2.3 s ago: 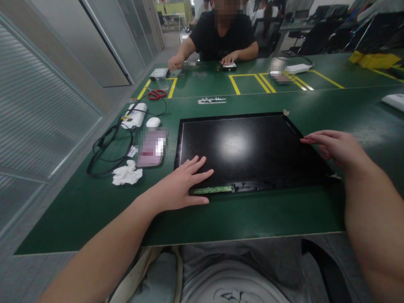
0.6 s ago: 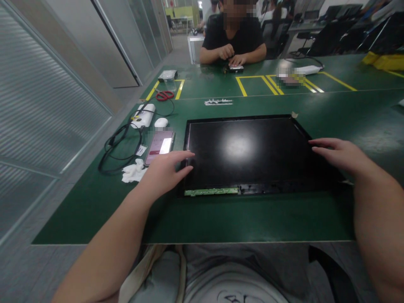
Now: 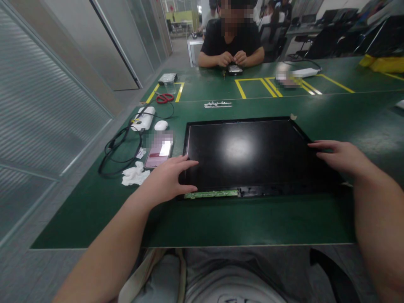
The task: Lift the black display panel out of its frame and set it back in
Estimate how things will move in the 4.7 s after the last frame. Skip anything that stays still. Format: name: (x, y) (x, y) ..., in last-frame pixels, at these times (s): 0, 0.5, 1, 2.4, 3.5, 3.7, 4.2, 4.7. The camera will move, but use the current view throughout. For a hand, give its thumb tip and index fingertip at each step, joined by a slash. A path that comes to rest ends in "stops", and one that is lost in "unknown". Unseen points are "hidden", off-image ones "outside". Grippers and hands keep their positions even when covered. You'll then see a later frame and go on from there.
left hand: (196, 189)/(197, 163) (196, 188)/(197, 164) (197, 188)/(202, 161) (185, 169)/(189, 156) (182, 168)/(191, 158) (183, 167)/(192, 158) (186, 162)/(182, 141) (185, 158)/(177, 145)

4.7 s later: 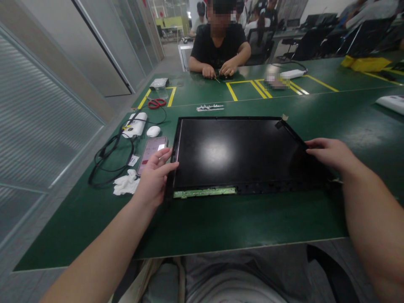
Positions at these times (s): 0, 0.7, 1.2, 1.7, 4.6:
black display panel: (242, 150) (242, 151) (242, 153) (242, 153) (309, 111)
left hand: (179, 163)/(170, 150) (176, 160)/(175, 151) (191, 173)/(185, 151) (188, 168)/(186, 153) (195, 173)/(199, 160)
right hand: (307, 151)/(303, 148) (306, 151)/(302, 148) (306, 151)/(302, 148) (306, 151)/(302, 148) outside/(359, 104)

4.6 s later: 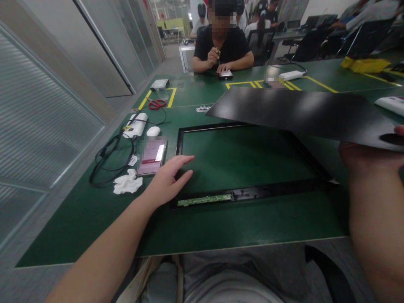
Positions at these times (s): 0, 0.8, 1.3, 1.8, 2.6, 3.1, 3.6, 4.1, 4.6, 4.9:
black display panel: (306, 112) (340, 117) (332, 117) (334, 116) (336, 115) (324, 111) (268, 126) (235, 146) (223, 149) (227, 152)
left hand: (194, 173)/(197, 160) (195, 180)/(201, 172) (195, 181)/(202, 174) (195, 181)/(203, 175) (195, 181)/(203, 175) (192, 173)/(196, 161) (148, 143)/(169, 142) (147, 148)/(157, 138) (145, 152)/(154, 129) (158, 156)/(161, 130)
right hand: (399, 118)/(355, 105) (368, 133)/(380, 128) (345, 138)/(354, 131) unknown

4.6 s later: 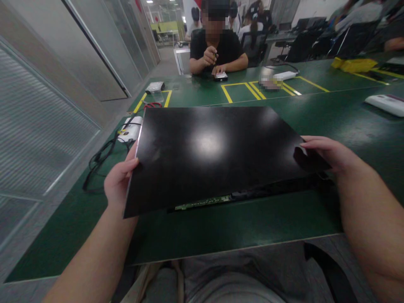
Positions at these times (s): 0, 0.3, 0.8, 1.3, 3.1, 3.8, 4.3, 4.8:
black display panel: (220, 150) (224, 153) (227, 149) (229, 155) (234, 153) (234, 151) (237, 152) (237, 152)
left hand: (140, 155)/(149, 132) (153, 160)/(156, 133) (162, 162)/(155, 134) (162, 160)/(159, 143) (169, 156)/(170, 148) (169, 165)/(173, 144) (175, 165)/(177, 148) (178, 167)/(179, 149)
right hand: (300, 147)/(291, 141) (303, 141)/(300, 131) (313, 134)/(310, 124) (310, 134)/(301, 132) unknown

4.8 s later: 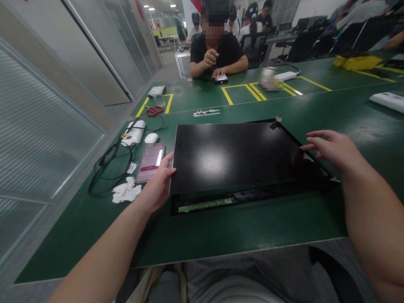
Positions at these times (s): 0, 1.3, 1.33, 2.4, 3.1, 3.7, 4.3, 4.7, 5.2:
left hand: (179, 171)/(180, 152) (193, 179)/(186, 154) (193, 179)/(186, 154) (184, 170)/(181, 154) (182, 169)/(180, 156) (181, 167)/(184, 161) (182, 166)/(184, 160) stops
right hand: (307, 141)/(303, 138) (311, 142)/(306, 140) (310, 143)/(305, 141) (299, 151)/(292, 148) stops

